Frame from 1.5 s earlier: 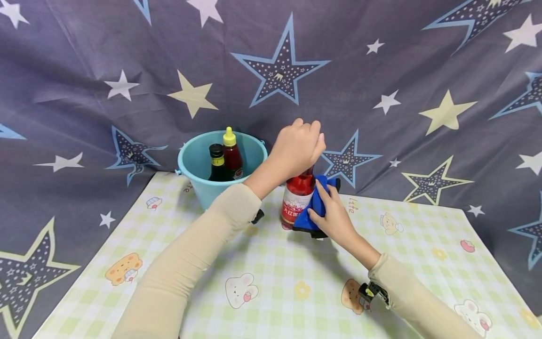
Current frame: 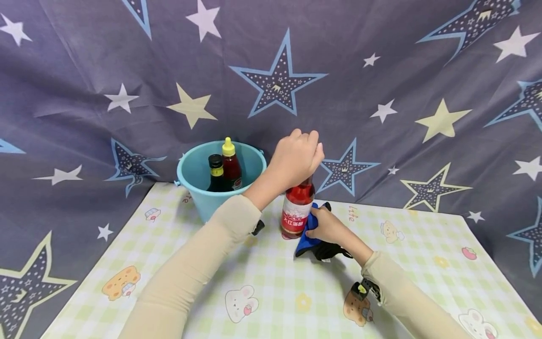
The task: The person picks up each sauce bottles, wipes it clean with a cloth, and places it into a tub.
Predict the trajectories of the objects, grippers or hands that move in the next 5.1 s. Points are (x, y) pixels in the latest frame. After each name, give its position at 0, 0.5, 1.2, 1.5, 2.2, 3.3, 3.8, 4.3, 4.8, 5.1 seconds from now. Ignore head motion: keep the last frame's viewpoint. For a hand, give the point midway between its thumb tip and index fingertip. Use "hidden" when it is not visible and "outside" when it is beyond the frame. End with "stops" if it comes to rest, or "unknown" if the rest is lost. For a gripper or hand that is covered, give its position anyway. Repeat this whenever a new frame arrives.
blue cloth with black trim: (314, 234) (315, 235) (325, 230) (341, 192) (326, 169) (322, 187) (323, 196) (321, 207) (318, 222) (316, 229)
right hand: (299, 221) (300, 219) (309, 216) (329, 178) (312, 156) (307, 179) (306, 190) (305, 197) (304, 208) (301, 215)

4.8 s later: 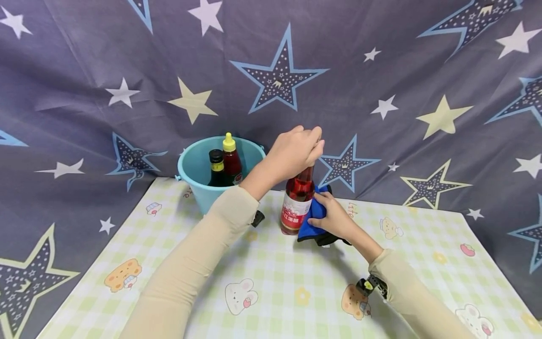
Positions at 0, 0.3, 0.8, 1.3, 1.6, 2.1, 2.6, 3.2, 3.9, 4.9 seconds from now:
blue cloth with black trim: (318, 218) (316, 224) (315, 228) (322, 221) (331, 188) (328, 163) (325, 162) (321, 172) (322, 183) (318, 211)
right hand: (303, 204) (300, 211) (299, 216) (307, 205) (318, 174) (317, 148) (311, 150) (305, 163) (304, 177) (299, 201)

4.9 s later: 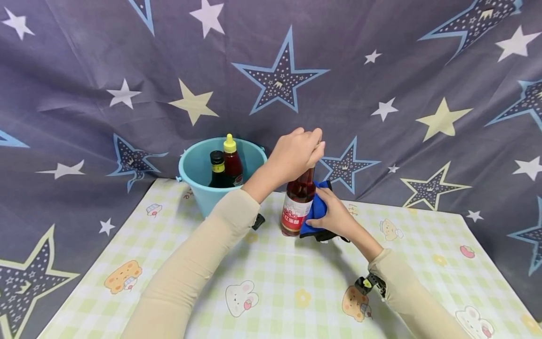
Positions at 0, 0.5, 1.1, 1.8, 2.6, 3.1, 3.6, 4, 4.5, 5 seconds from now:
blue cloth with black trim: (318, 213) (316, 223) (318, 225) (340, 169) (323, 178) (321, 182) (322, 187) (322, 193) (321, 196) (319, 202)
right hand: (300, 203) (299, 214) (302, 216) (327, 160) (308, 169) (308, 173) (307, 179) (306, 184) (305, 189) (305, 193)

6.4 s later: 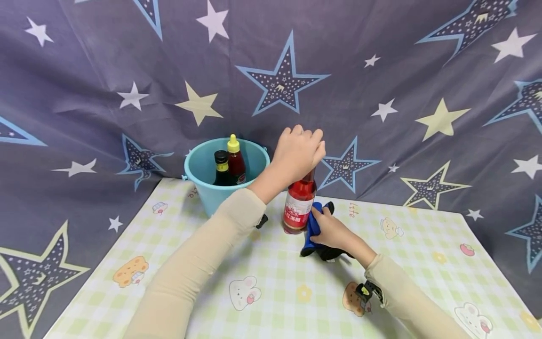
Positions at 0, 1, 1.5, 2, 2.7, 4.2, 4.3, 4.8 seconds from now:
blue cloth with black trim: (317, 232) (325, 230) (333, 225) (345, 163) (327, 172) (323, 185) (323, 185) (324, 197)
right hand: (304, 220) (310, 221) (318, 212) (336, 152) (314, 163) (310, 175) (310, 175) (310, 189)

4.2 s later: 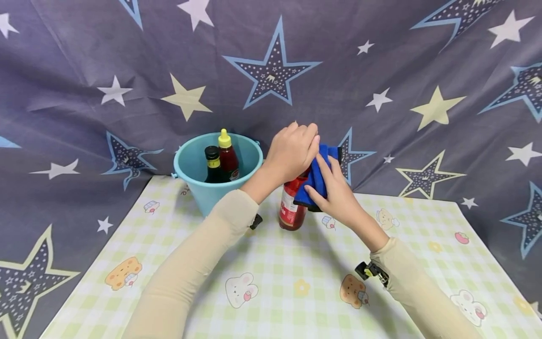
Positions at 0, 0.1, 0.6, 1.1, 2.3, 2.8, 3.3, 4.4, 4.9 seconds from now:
blue cloth with black trim: (318, 179) (317, 179) (318, 191) (314, 208) (318, 219) (326, 162) (317, 169) (314, 176) (315, 176)
right hand: (304, 170) (304, 170) (304, 183) (301, 197) (305, 204) (317, 151) (307, 159) (303, 166) (302, 165)

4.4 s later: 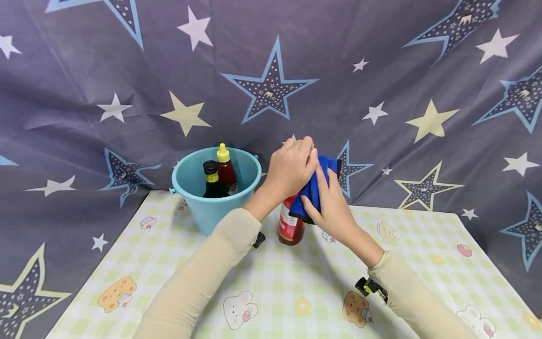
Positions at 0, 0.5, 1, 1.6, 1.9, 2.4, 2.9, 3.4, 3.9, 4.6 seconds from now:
blue cloth with black trim: (313, 189) (314, 189) (315, 192) (316, 202) (316, 208) (314, 216) (313, 221) (311, 229) (309, 239) (312, 238)
right hand: (302, 180) (301, 179) (303, 182) (304, 192) (304, 197) (303, 202) (302, 206) (300, 215) (297, 225) (298, 225)

